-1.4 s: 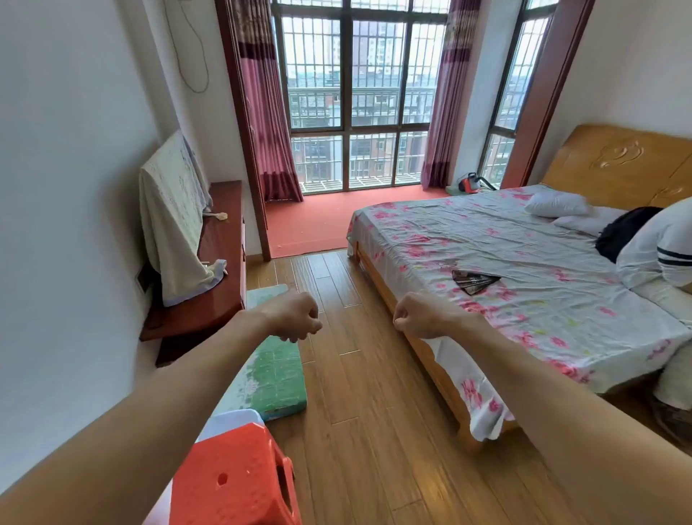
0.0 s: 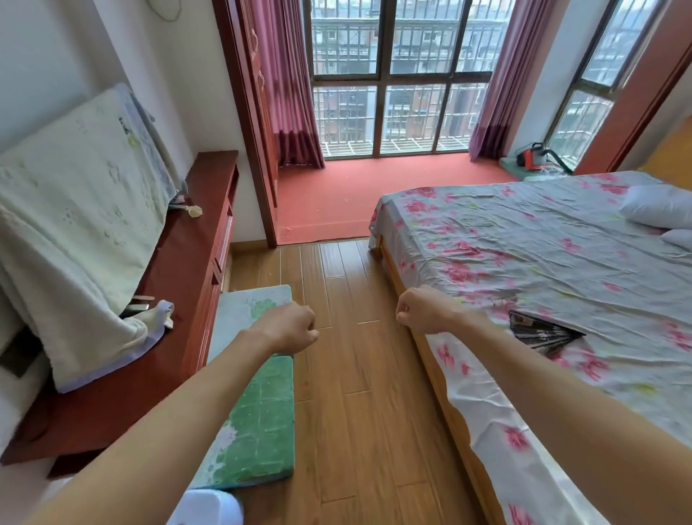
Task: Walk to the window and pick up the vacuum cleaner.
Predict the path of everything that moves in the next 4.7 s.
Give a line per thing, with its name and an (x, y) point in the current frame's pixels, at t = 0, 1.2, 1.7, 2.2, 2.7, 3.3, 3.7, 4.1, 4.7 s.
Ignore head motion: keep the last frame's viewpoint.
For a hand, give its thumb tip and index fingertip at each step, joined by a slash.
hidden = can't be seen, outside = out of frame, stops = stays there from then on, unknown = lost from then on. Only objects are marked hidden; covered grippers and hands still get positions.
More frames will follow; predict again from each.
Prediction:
left hand: (314, 328)/(301, 340) (323, 163)/(319, 169) (321, 133)/(319, 138) (318, 110)/(317, 115) (316, 100)/(315, 104) (340, 90)/(339, 94) (353, 83)/(353, 86) (364, 81)/(362, 84) (387, 74)/(385, 77)
right hand: (399, 313)/(401, 320) (363, 158)/(366, 157) (353, 134)/(355, 139) (350, 115)/(353, 115) (345, 104)/(349, 104) (363, 96)/(363, 100) (376, 87)/(377, 91) (385, 83)/(386, 87) (403, 79)/(404, 82)

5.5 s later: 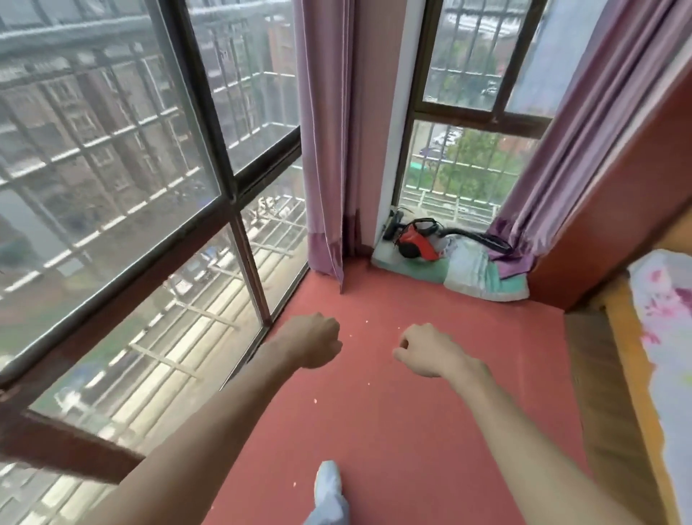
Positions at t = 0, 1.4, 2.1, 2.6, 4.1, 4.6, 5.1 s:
black power cord with plug: hidden (421, 195) (421, 195) (421, 195) (414, 210) (414, 196) (412, 203)
left hand: (336, 336)/(327, 335) (435, 165)/(428, 171) (457, 143)/(451, 148) (439, 150)/(437, 153) (410, 218)/(412, 222) (402, 211)/(406, 208) (403, 205)/(407, 205)
right hand: (399, 349)/(404, 358) (465, 171)/(470, 173) (483, 148)/(488, 152) (462, 152)/(467, 153) (419, 218)/(419, 219) (417, 201)/(416, 201) (419, 198)/(415, 200)

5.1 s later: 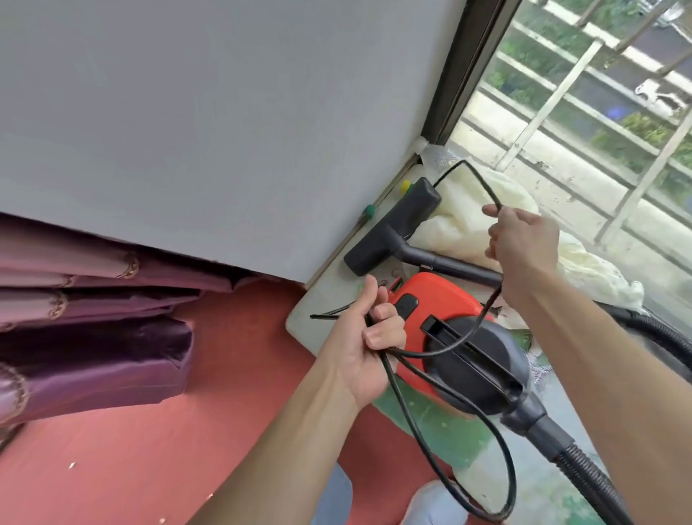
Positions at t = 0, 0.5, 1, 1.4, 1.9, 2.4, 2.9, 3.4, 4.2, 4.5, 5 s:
red and black vacuum cleaner: (454, 344) (454, 344) (454, 344) (454, 344) (454, 344) (454, 344) (496, 376) (515, 402) (466, 354) (476, 379) outside
black vacuum wand with floor nozzle: (470, 272) (470, 272) (470, 272) (470, 272) (470, 272) (470, 272) (470, 272) (470, 272) (480, 283) (493, 289) (598, 422)
black power cord with plug: (395, 352) (482, 342) (436, 390) (393, 408) (427, 402) (497, 418) (474, 445) (462, 423) (435, 332) (434, 354) outside
left hand: (379, 278)/(389, 297) (401, 259)/(444, 256) (435, 287)/(460, 299) (430, 332)/(412, 349) (380, 305)/(384, 309) (490, 288)/(500, 322) (465, 357)/(455, 384) (467, 374)/(458, 375) (473, 360)/(484, 364) (462, 369)/(469, 376) (457, 503)/(465, 507)
right hand: (507, 213)/(480, 210) (563, 439)/(541, 450) (530, 252)/(517, 259) (453, 260)/(443, 242) outside (483, 372)/(477, 384) (500, 414)/(505, 366) (493, 444)/(462, 413) (484, 288)/(488, 277) (488, 299)/(502, 278) (622, 485)/(664, 471)

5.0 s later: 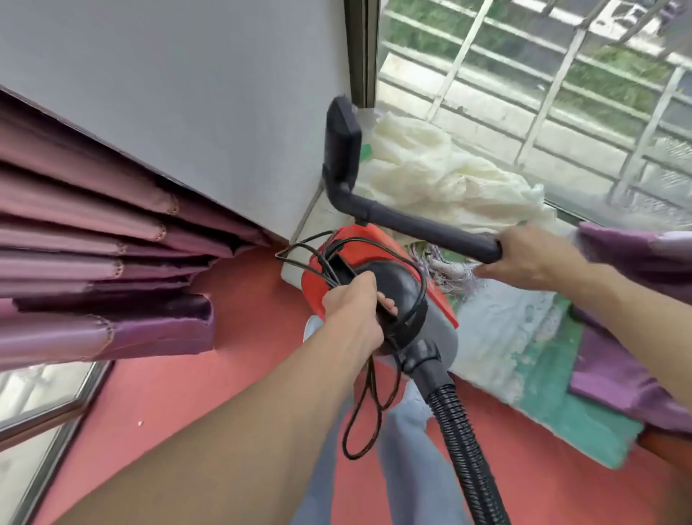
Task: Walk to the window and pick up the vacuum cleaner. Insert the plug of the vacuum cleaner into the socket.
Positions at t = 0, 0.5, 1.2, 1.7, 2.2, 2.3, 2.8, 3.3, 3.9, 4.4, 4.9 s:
red and black vacuum cleaner: (378, 294) (437, 405) outside outside outside outside (408, 518) stops
black vacuum wand with floor nozzle: (443, 236) (559, 383) outside outside outside outside outside stops
black power cord with plug: (341, 281) (413, 413) outside outside outside outside outside outside outside outside hidden
left hand: (378, 297)/(379, 293) (456, 457)/(456, 467) outside outside outside outside outside outside outside outside outside
right hand: (468, 271)/(494, 262) (685, 500)/outside outside outside outside outside outside outside outside unknown

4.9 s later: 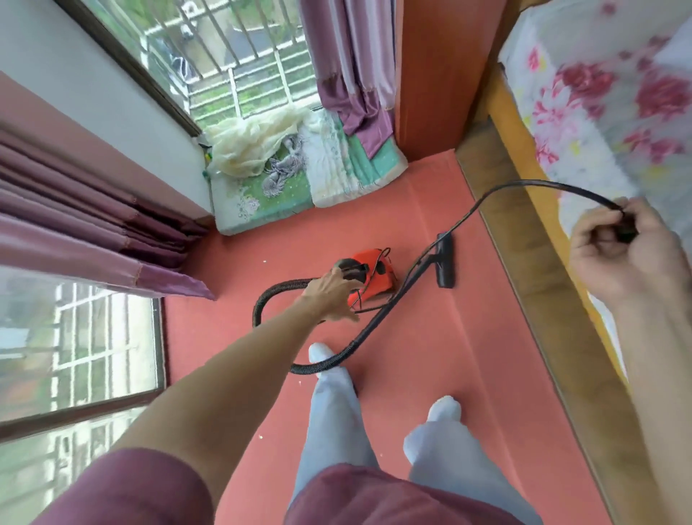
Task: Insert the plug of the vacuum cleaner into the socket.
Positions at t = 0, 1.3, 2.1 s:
black power cord with plug: (465, 219) outside outside
left hand: (361, 321)/(363, 282) (493, 60)/(495, 71) outside
right hand: (616, 187)/(620, 201) outside outside

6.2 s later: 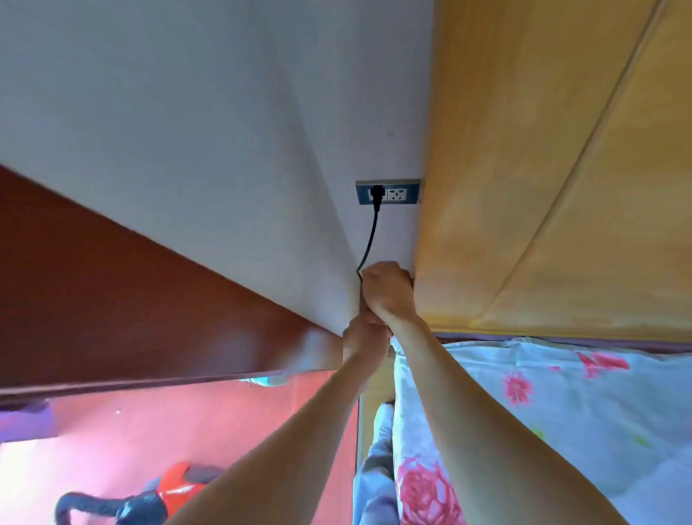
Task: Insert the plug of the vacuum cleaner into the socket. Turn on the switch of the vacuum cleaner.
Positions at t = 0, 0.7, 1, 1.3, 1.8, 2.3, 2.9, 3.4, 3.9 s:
left hand: (380, 324)/(394, 328) outside outside outside outside outside outside outside outside
right hand: (378, 277)/(369, 285) outside outside outside outside outside outside outside outside/(182, 518)

